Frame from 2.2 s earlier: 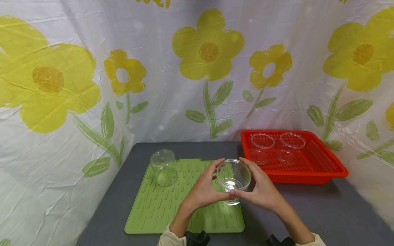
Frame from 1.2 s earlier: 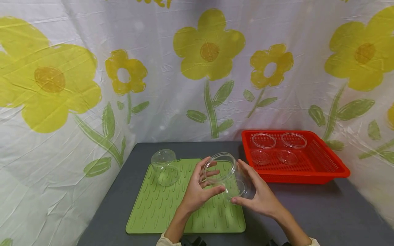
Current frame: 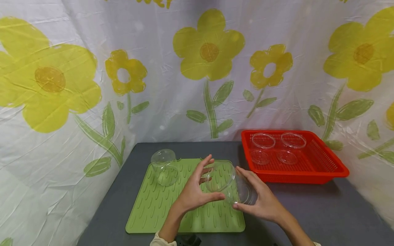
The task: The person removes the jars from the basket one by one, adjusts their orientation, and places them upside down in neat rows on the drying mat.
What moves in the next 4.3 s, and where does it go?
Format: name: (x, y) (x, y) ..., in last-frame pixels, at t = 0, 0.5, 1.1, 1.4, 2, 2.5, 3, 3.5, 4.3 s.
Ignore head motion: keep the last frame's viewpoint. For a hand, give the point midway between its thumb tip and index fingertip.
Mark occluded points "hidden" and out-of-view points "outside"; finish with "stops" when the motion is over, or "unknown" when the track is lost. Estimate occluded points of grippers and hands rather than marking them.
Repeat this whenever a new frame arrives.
clear plastic jar: (228, 183) (226, 189) (226, 190) (227, 190) (228, 189) (226, 190) (226, 192) (227, 193) (228, 184)
left hand: (214, 173) (223, 179) (216, 177) (214, 177) (211, 176) (218, 182) (226, 193) (226, 193) (219, 184)

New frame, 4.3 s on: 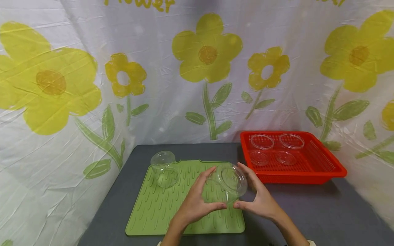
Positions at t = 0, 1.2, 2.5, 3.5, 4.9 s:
clear plastic jar: (227, 184) (225, 180) (201, 168) (194, 166) (194, 166)
left hand: (218, 185) (164, 178) (160, 199) stops
right hand: (232, 183) (225, 176) (200, 161) (193, 161) (203, 162)

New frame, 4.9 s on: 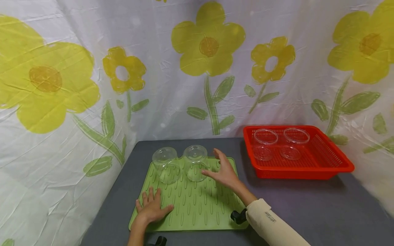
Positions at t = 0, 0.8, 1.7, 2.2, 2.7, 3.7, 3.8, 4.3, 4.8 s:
clear plastic jar: (264, 145) (264, 145) (264, 145) (264, 145) (264, 145) (264, 144) (265, 143) (270, 139) (272, 138)
right hand: (205, 159) (235, 142) (265, 132) (267, 135) (266, 138) (265, 136) (265, 135) (270, 131) (274, 129)

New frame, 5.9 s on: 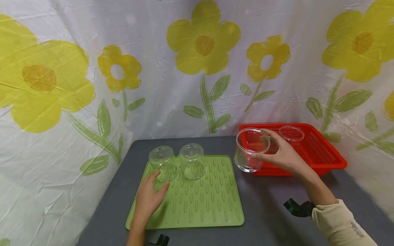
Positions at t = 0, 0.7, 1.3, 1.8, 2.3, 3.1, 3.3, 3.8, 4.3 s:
clear plastic jar: (251, 150) (232, 170) (228, 176) (227, 178) (223, 178) (222, 176) (222, 176) (221, 181) (221, 184)
left hand: (162, 176) (211, 171) (218, 172) (218, 174) (211, 172) (209, 172) (209, 172) (214, 171) (220, 176)
right hand: (252, 142) (231, 162) (228, 168) (227, 170) (228, 174) (226, 177) (226, 177) (223, 182) (221, 186)

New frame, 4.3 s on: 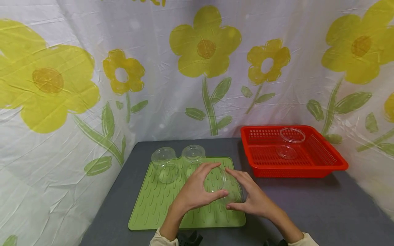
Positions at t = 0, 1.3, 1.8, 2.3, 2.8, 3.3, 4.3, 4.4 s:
clear plastic jar: (223, 184) (224, 183) (221, 185) (221, 187) (221, 187) (222, 181) (224, 165) (223, 165)
left hand: (222, 177) (206, 170) (217, 179) (222, 187) (221, 188) (216, 180) (167, 180) (162, 182)
right hand: (222, 187) (231, 178) (228, 179) (225, 181) (222, 182) (226, 176) (224, 158) (223, 157)

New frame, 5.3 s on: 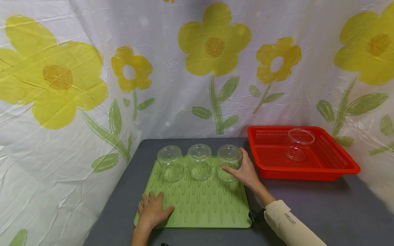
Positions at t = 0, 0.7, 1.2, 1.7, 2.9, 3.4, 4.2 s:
right hand: (228, 156) (231, 155) (244, 149) (273, 140) (302, 134) stops

